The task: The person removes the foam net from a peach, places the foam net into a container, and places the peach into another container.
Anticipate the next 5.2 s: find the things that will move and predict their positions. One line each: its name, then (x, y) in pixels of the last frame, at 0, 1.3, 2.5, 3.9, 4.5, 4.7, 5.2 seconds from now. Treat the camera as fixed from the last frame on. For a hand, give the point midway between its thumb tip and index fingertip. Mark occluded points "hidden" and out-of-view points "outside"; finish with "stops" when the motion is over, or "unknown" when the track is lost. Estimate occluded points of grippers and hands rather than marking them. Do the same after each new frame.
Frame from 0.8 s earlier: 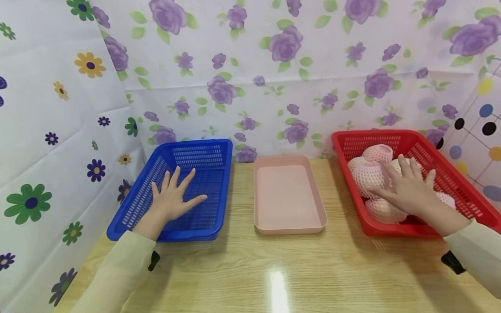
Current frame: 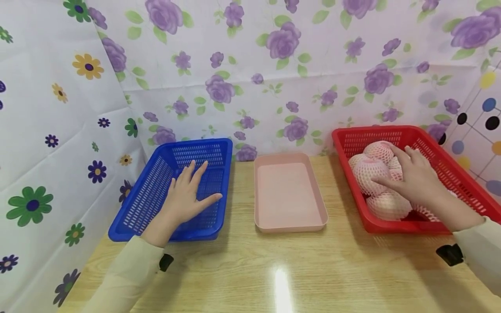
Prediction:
pink and yellow peach: (371, 176) (371, 176) (371, 176) (372, 176) (377, 178) (380, 176) (383, 171)
white foam net: (371, 176) (371, 176) (371, 176) (372, 176) (377, 178) (380, 176) (383, 171)
left hand: (211, 178) (261, 171) (317, 188) (356, 201) stops
right hand: (376, 161) (376, 157) (368, 167) (368, 174) (372, 173) (374, 171) (378, 168)

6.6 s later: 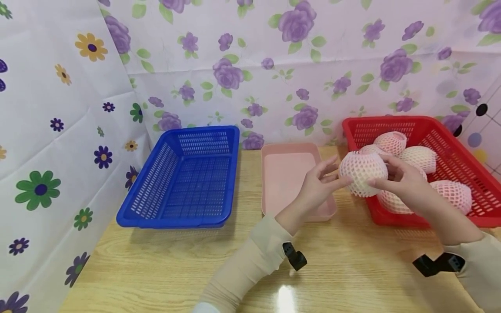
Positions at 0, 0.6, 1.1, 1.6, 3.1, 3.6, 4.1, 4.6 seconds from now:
pink and yellow peach: (363, 173) (344, 184) (328, 199) (315, 215) (307, 248) stops
white foam net: (363, 174) (344, 185) (328, 200) (315, 217) (307, 251) stops
left hand: (339, 165) (326, 180) (310, 195) (298, 211) (291, 237) (289, 231) (297, 237) (297, 241)
right hand: (364, 168) (343, 180) (327, 192) (316, 211) (306, 245) (312, 242) (310, 247) (308, 247)

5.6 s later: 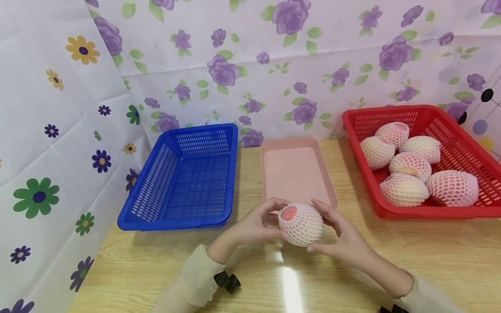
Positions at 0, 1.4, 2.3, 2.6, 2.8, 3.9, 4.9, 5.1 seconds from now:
pink and yellow peach: (301, 224) (305, 218) (305, 217) (304, 217) (304, 217) (298, 212) stops
white foam net: (302, 225) (306, 218) stops
left hand: (286, 219) (279, 209) stops
right hand: (305, 221) (306, 214) (308, 214) (308, 215) stops

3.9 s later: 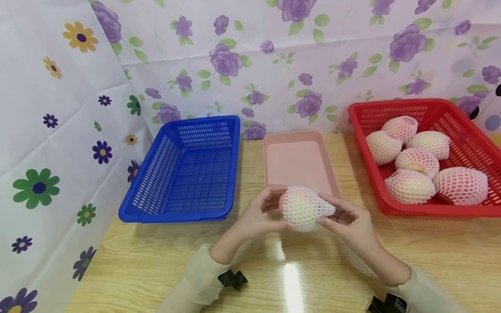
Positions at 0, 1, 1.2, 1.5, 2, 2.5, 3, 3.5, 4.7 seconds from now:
pink and yellow peach: (301, 209) (301, 210) (300, 210) (298, 213) (295, 213) (287, 214) (277, 213) (269, 212) (208, 129)
white foam net: (305, 209) (308, 211) (308, 211) (307, 214) (306, 214) (305, 214) (323, 210) (327, 205) (305, 144)
left hand: (287, 205) (285, 204) (285, 205) (285, 209) (283, 209) (280, 210) (268, 208) (262, 207) (199, 129)
right hand: (314, 208) (315, 209) (315, 211) (316, 215) (317, 214) (319, 216) (336, 209) (341, 203) (315, 134)

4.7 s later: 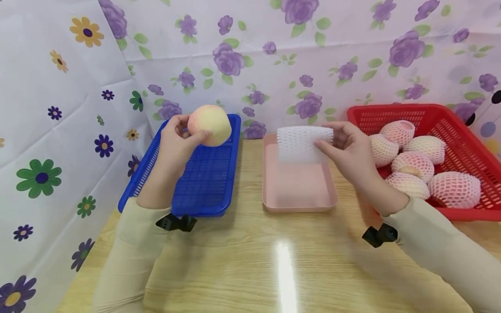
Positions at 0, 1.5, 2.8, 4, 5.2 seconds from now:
pink and yellow peach: (209, 126) (186, 136) (189, 151) (197, 146) (197, 146)
white foam net: (303, 143) (281, 140) (279, 148) (282, 144) (282, 144)
left hand: (200, 126) (183, 134) (181, 142) (204, 120) (273, 123)
right hand: (313, 134) (291, 135) (287, 144) (296, 112) (345, 126)

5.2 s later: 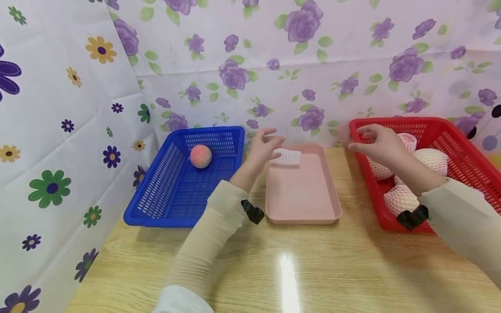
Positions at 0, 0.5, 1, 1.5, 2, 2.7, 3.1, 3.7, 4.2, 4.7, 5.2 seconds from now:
peach wrapped in foam net: (403, 201) (403, 201) (403, 201) (403, 201) (403, 201) (406, 201) (405, 202) (404, 202) (407, 199) (412, 195) (415, 188)
left hand: (276, 135) (309, 147) (335, 162) (352, 174) (362, 180) (368, 181) stops
right hand: (347, 138) (369, 152) (388, 168) (394, 181) (394, 189) (396, 197) (394, 196) (394, 198) (399, 192) (405, 187) (407, 183)

